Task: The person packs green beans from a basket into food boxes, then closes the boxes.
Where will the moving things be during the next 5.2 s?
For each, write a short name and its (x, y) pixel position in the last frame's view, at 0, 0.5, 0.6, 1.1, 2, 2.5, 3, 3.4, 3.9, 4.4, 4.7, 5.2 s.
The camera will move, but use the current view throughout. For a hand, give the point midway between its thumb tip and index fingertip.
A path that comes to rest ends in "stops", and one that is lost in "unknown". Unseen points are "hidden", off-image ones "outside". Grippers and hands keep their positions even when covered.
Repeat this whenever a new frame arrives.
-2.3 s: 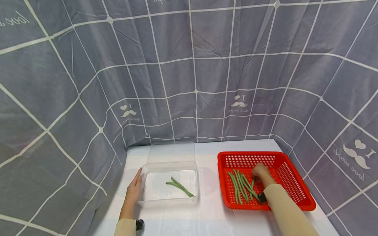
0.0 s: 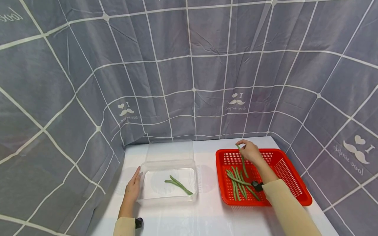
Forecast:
green bean: (243, 162) (233, 160) (230, 160) (217, 160) (198, 164) (186, 169) (178, 175) (178, 179) (177, 183) stops
right hand: (237, 148) (227, 146) (224, 146) (212, 146) (194, 150) (183, 154) (173, 161) (172, 168) (172, 176) (172, 178) (172, 177) (172, 171)

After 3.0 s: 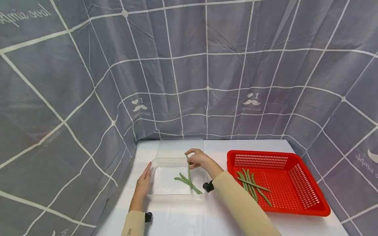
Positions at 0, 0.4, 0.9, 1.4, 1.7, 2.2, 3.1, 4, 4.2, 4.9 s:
green bean: (189, 174) (188, 178) (188, 181) stops
right hand: (184, 159) (182, 166) (182, 174) (183, 176) (183, 176) (183, 169) (203, 154) (224, 155) (230, 158) (243, 164)

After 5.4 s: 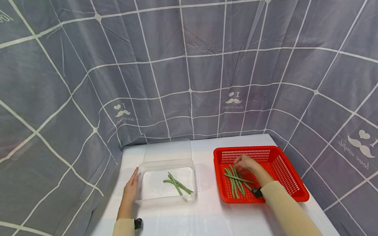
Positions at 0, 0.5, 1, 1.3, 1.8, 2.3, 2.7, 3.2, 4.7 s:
green bean: (239, 179) (239, 179) (239, 184) (238, 184) (239, 184) (238, 184) (235, 180) (230, 175) (191, 164)
right hand: (233, 167) (237, 175) (235, 179) (236, 180) (236, 180) (235, 180) (231, 177) (223, 169) (186, 160)

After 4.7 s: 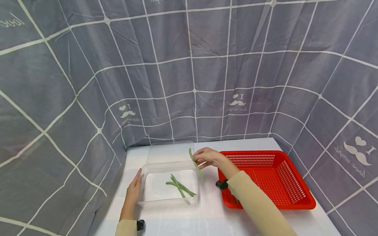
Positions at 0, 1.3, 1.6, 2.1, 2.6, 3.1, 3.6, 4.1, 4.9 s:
green bean: (196, 164) (179, 179) (180, 183) (182, 187) stops
right hand: (191, 160) (175, 178) (176, 181) (176, 185) (176, 186) (177, 186) (176, 184) (177, 174) (190, 164)

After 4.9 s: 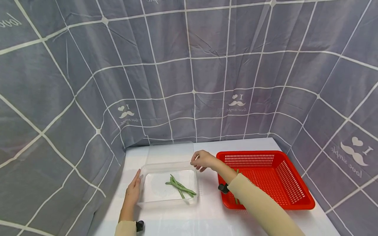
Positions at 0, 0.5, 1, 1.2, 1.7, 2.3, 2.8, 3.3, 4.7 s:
right hand: (189, 164) (199, 160) (209, 156) (215, 157) (225, 159) (234, 164) (241, 167) (244, 174) (244, 183)

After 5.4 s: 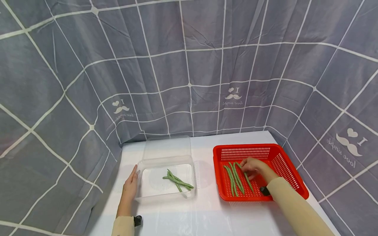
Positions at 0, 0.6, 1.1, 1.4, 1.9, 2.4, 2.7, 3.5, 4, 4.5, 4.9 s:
green bean: (246, 176) (240, 168) (232, 161) (223, 157) (208, 155) (195, 156) (187, 158) (175, 170) (174, 177) (176, 180) (176, 182)
right hand: (240, 171) (236, 160) (228, 153) (219, 150) (204, 148) (191, 150) (183, 151) (168, 166) (168, 174) (171, 178) (170, 179)

